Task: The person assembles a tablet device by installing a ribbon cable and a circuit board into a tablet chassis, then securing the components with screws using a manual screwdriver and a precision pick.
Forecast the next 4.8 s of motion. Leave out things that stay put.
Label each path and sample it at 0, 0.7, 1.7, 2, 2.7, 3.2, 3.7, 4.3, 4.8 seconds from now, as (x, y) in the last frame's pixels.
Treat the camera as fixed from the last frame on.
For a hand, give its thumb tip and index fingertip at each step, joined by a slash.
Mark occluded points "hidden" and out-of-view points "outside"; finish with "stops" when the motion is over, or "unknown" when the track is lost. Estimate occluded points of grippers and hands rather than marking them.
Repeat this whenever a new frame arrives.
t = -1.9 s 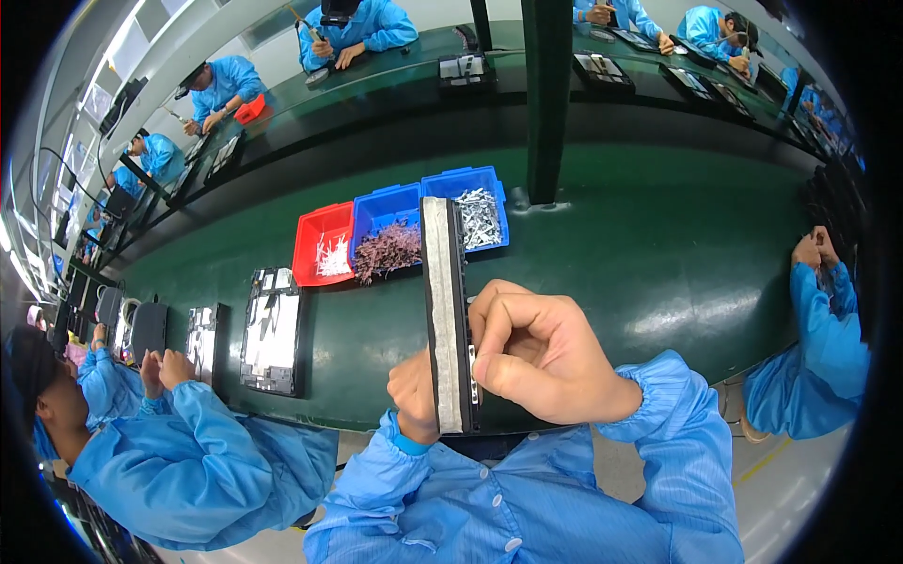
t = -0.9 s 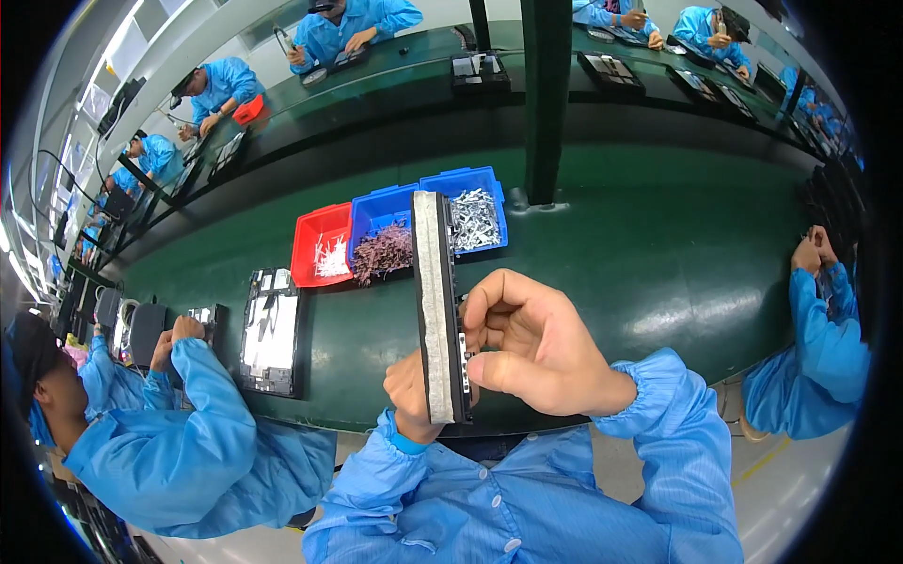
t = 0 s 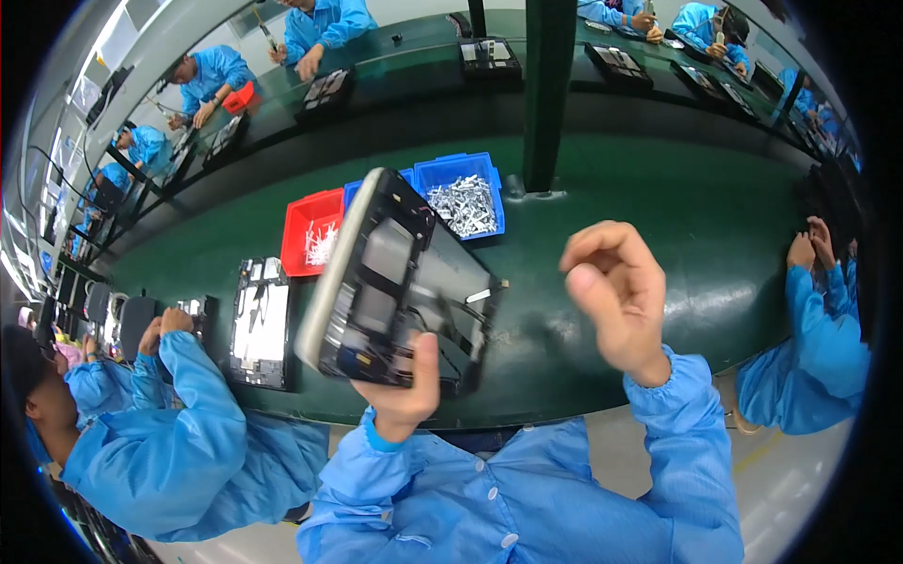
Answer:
black tablet chassis with exposed internals: (405, 286) (632, 244) (580, 133) stops
tiny pinkish-brown ribbon cable: hidden hidden (396, 238) (407, 245) (492, 310) (494, 313) stops
left hand: (429, 340)/(407, 320) (461, 286)/(455, 271) (390, 242)/(390, 234) (401, 253)/(399, 239) (484, 318)/(482, 299) (488, 318)/(487, 299) (485, 317)/(489, 308) stops
right hand: (563, 285)/(571, 248) (695, 291)/(678, 293) (577, 226)/(572, 222) (530, 274)/(526, 264) (504, 313)/(504, 304) (506, 320)/(504, 314) stops

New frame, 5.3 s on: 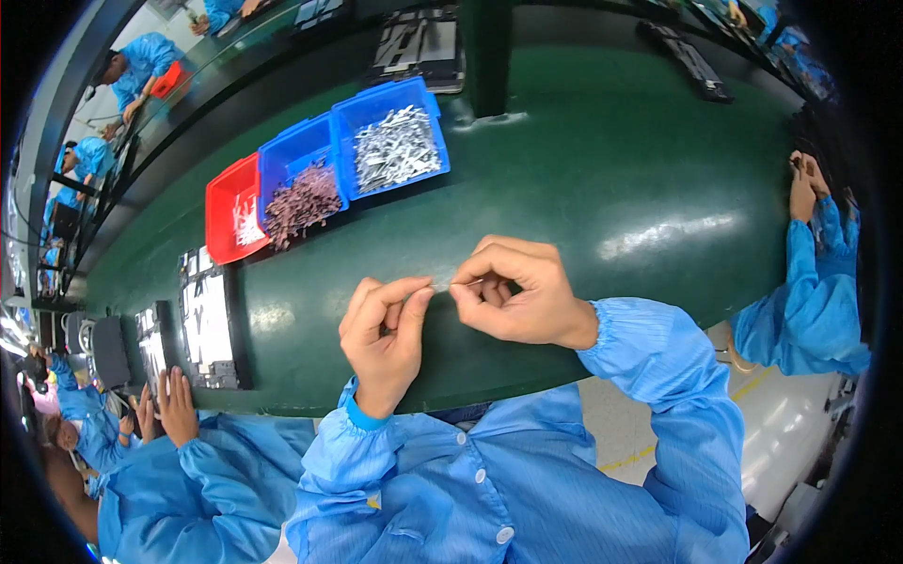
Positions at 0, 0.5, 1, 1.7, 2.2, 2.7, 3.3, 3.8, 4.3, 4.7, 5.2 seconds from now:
black tablet chassis with exposed internals: (686, 61) (686, 61) (657, 40) (645, 91) (526, 318) (498, 323) (472, 348) stops
tiny pinkish-brown ribbon cable: (440, 288) (394, 281) (442, 276) (441, 272) (479, 310) (482, 307) (414, 346) (410, 326) (404, 315) stops
left hand: (426, 290)/(421, 279) (367, 284)/(371, 279) (420, 279)/(420, 270) (429, 274)/(429, 268) (462, 318)/(464, 304) (472, 318)/(470, 308) (404, 355)/(400, 342) (396, 335)/(386, 312) (395, 316)/(395, 313) stops
right hand: (460, 292)/(462, 287) (602, 116)/(602, 108) (682, 75)/(677, 77) (652, 127)/(630, 148) (551, 451)/(522, 475) (552, 229)/(559, 215) (430, 376)/(418, 336) (425, 330)/(425, 322) stops

